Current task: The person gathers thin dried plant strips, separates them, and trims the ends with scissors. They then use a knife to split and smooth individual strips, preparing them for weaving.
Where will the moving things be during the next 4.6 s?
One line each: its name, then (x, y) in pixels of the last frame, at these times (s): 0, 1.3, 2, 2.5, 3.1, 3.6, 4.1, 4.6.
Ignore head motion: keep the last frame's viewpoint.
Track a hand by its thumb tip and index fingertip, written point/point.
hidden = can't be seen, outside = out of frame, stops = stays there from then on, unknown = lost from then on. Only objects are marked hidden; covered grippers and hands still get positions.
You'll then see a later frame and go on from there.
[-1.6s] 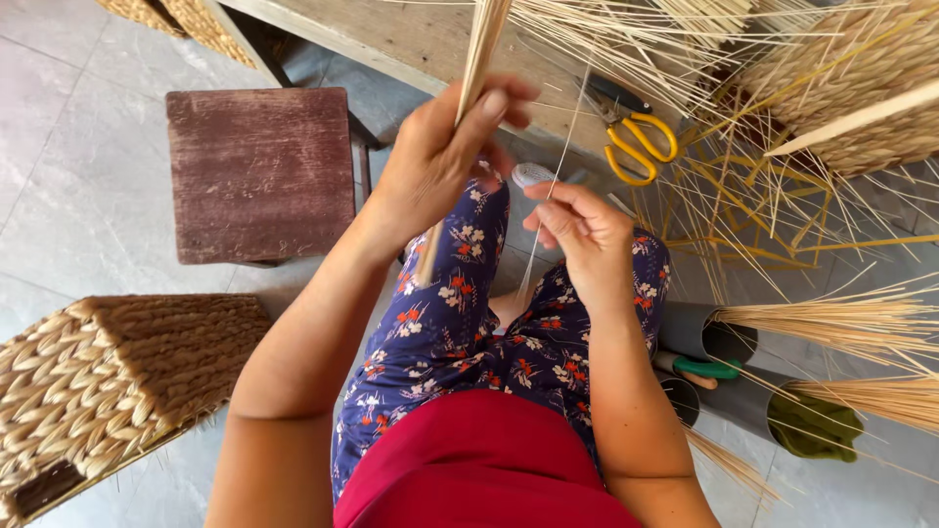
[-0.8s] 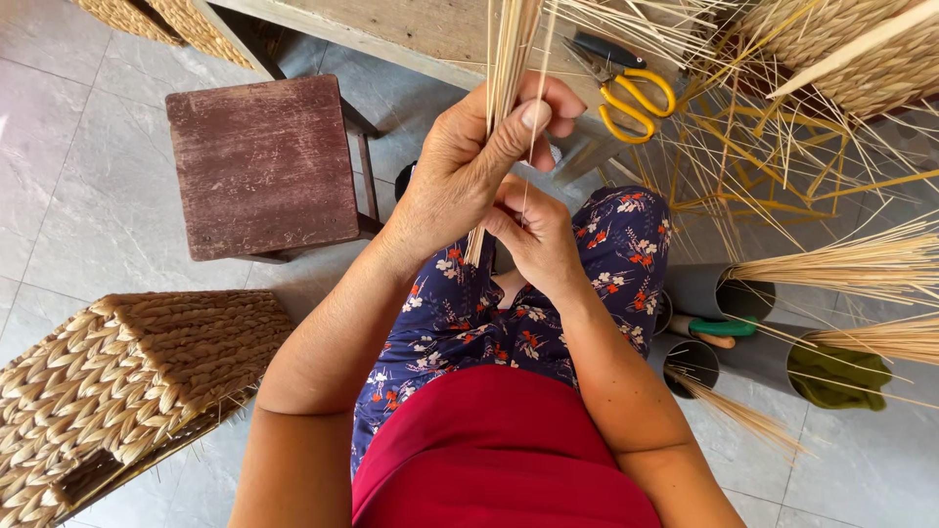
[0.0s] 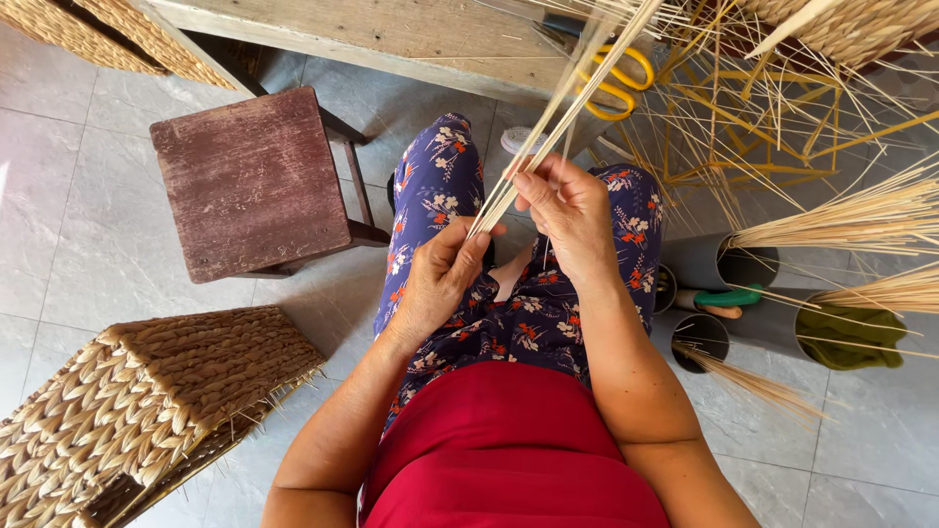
small bundle of thin dried strips: (565, 110) (487, 133) (628, 189) (609, 199) (577, 207) (565, 176) (528, 155) (539, 188)
thin tying strip: (565, 154) (665, 189) (515, 214) (556, 342) hidden hidden hidden (563, 273)
left hand: (485, 236)/(503, 233) (459, 259)/(475, 262) (534, 280)/(537, 241) (492, 275)/(537, 246) (551, 266)/(549, 235) (544, 253)/(542, 248) (535, 245)/(532, 231) (546, 252)/(543, 241)
right hand: (519, 177)/(510, 172) (659, 205)/(632, 190) (581, 260)/(565, 254) (535, 255)/(518, 251) (543, 271)/(545, 246) (574, 265)/(585, 261) (591, 305)/(579, 307) (588, 279)/(579, 290)

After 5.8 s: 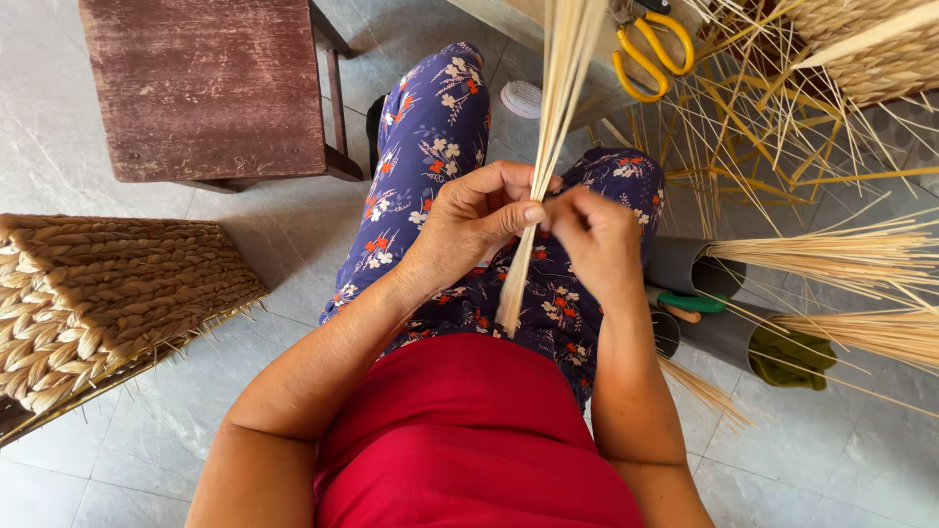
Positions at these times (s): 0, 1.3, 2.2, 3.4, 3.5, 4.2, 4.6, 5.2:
small bundle of thin dried strips: (549, 147) (463, 55) (477, 22) (472, 62) (473, 63) (486, 61) (483, 57) (492, 1)
yellow-handled scissors: (643, 37) (643, 37) (627, 93) (536, 213) (539, 217) (540, 205) (542, 203) (609, 9)
left hand: (537, 210)/(550, 185) (498, 106)/(497, 99) (516, 52)/(510, 40) (502, 89)/(501, 74) (504, 93)/(504, 78) (519, 109)/(513, 96) (515, 104)/(511, 91) (518, 60)/(525, 57)
right hand: (554, 201)/(550, 212) (629, 70)/(630, 54) (622, 123)/(630, 78) (545, 213)/(510, 194) (544, 214)/(513, 194) (522, 199)/(519, 180) (530, 192)/(528, 176) (615, 11)/outside

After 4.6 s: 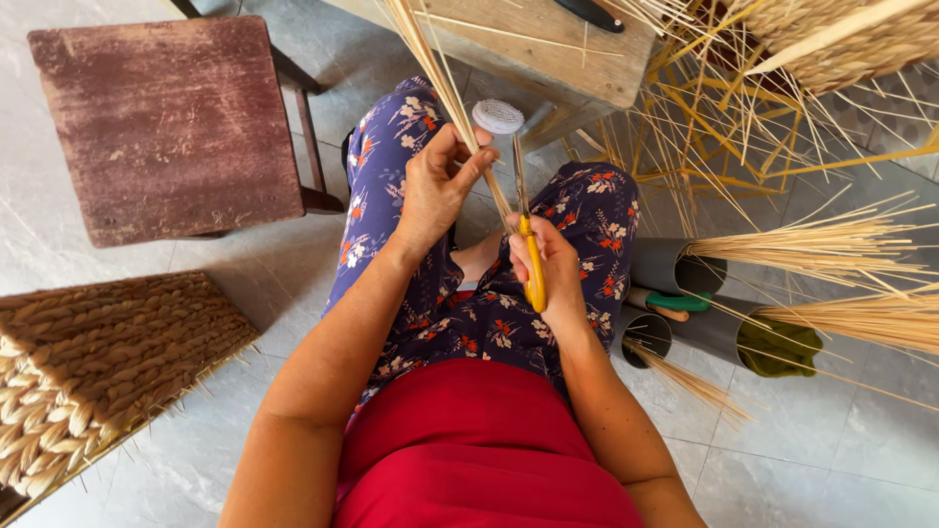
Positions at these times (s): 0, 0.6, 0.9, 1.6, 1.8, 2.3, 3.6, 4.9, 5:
small bundle of thin dried strips: (455, 110) (459, 49) (474, 36) (772, 303) (806, 393) (686, 348) (665, 361) stops
yellow-handled scissors: (528, 238) (572, 40) (570, 62) (570, 62) (570, 62) (570, 62) (570, 62) (618, 90) (612, 74)
single short dried strip: (521, 35) (521, 35) (521, 35) (521, 35) (521, 35) (521, 35) (521, 35) outside (504, 2)
left hand: (491, 154)/(486, 141) (490, 110)/(496, 105) (511, 110)/(509, 106) (546, 249)/(548, 243) (534, 227)/(535, 222) (536, 230)/(541, 226) (516, 226)/(516, 218) (472, 14)/outside (473, 14)/outside
right hand: (515, 235)/(512, 217) (577, 46)/(580, 5) (546, 106)/(544, 90) (778, 295)/(752, 292) (813, 379)/(793, 377) (666, 342)/(678, 336) unknown

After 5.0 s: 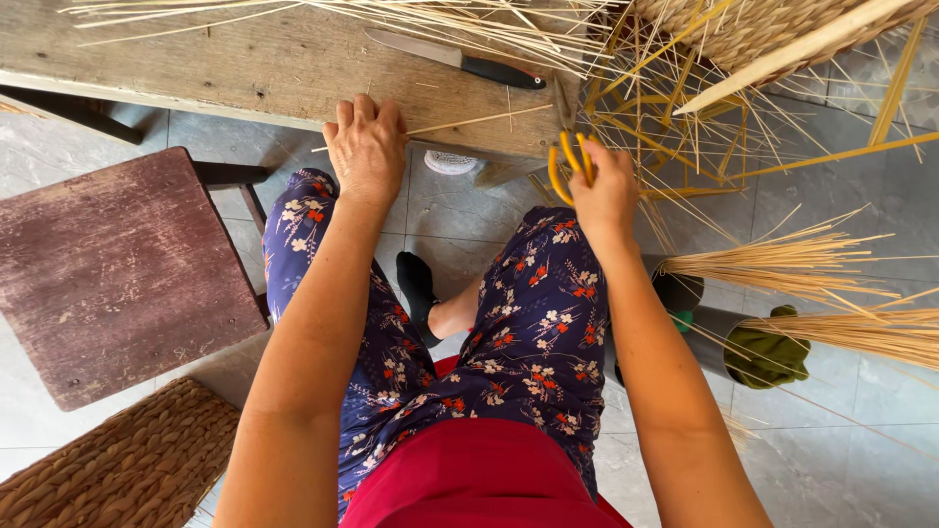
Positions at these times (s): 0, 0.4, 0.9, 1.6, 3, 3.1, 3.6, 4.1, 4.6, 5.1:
yellow-handled scissors: (569, 150) (554, 122) (562, 138) stops
single short dried strip: (437, 126) (452, 114) (545, 272) (539, 423) (667, 376) (644, 395) (776, 483) hidden hidden hidden
left hand: (407, 130)/(399, 120) (404, 169)/(401, 157) (489, 326)/(493, 315) (542, 390)/(536, 386) (493, 445)/(494, 412) (517, 449)/(528, 438) (472, 377)/(477, 370) (475, 376)/(478, 369) (469, 370)/(474, 359) (436, 286)/(442, 275)
right hand: (576, 170)/(586, 138) (546, 161)/(555, 135) (574, 256)/(569, 236) (550, 396)/(559, 384) (745, 384)/(739, 379) (780, 401)/(767, 399) (788, 482)/(787, 486) (667, 443)/(676, 429) (616, 446)/(605, 421) (476, 162)/(475, 125)

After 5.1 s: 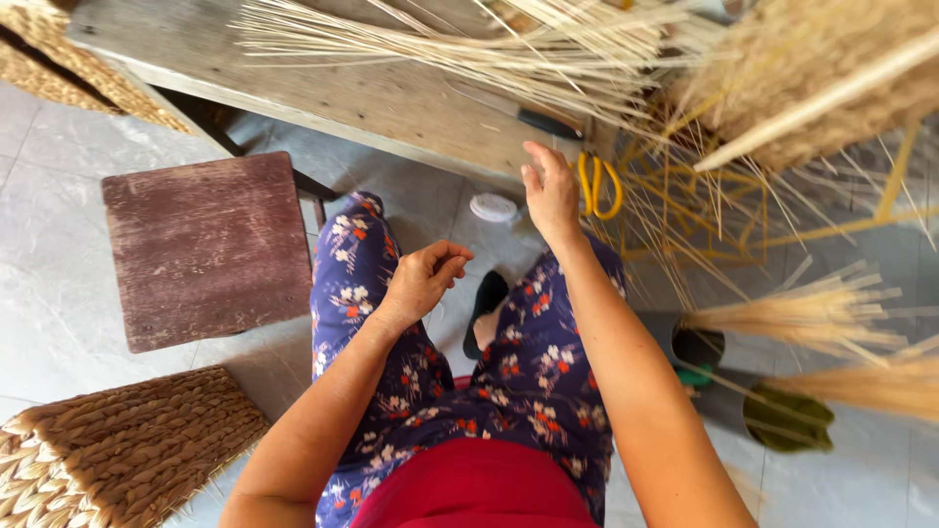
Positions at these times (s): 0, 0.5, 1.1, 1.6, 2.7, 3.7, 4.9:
black-handled knife: (521, 113) (521, 113) (520, 98) (542, 109) (582, 163) (506, 260) (517, 332)
reddish-brown wooden stool: (208, 249) (208, 249) (208, 249) (221, 235) (329, 208) (372, 209) (440, 278)
left hand: (468, 255)/(474, 250) (414, 105)/(415, 102) (321, 12)/(314, 3) (193, 249)/(113, 292) (334, 249)/(287, 264) (341, 310)/(315, 299) (253, 339)/(263, 321)
right hand: (517, 153)/(519, 123) (474, 87)/(480, 48) (487, 53)/(486, 52) (516, 73)/(512, 69) (582, 130)/(574, 126) (469, 215)/(461, 225) (498, 334)/(504, 315)

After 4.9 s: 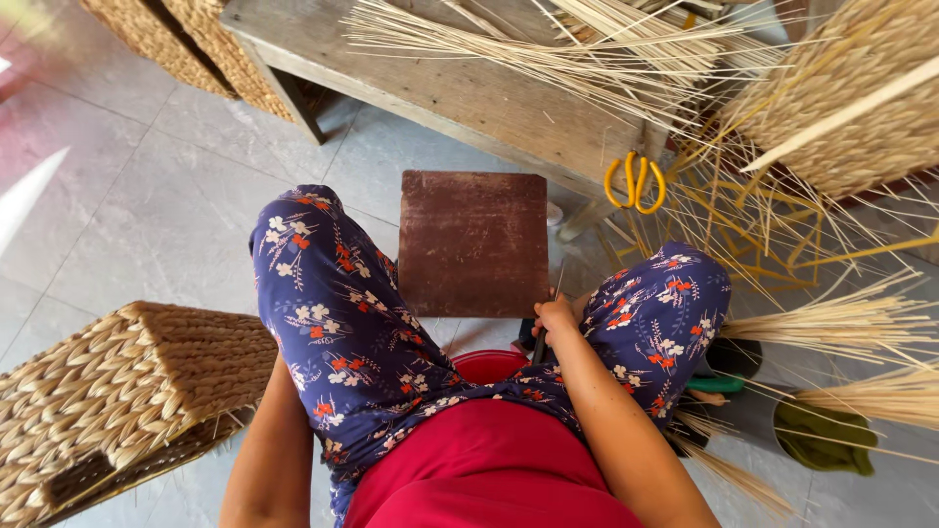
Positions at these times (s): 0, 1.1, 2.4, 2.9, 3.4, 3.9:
black-handled knife: (547, 315) (547, 316) (598, 38) (641, 45) (648, 54) (631, 49)
large bundle of long dried strips: (528, 59) (528, 59) (510, 38) (510, 62) (519, 51) (526, 34)
left hand: (320, 252)/(329, 243) (291, 279)/(300, 275) outside (503, 24)/(509, 16) (511, 31)/(505, 27) (568, 25)/(570, 18)
right hand: (529, 294)/(536, 279) (539, 296)/(536, 288) (599, 23)/(589, 19) (648, 26)/(643, 19) (657, 34)/(654, 29) (640, 32)/(633, 25)

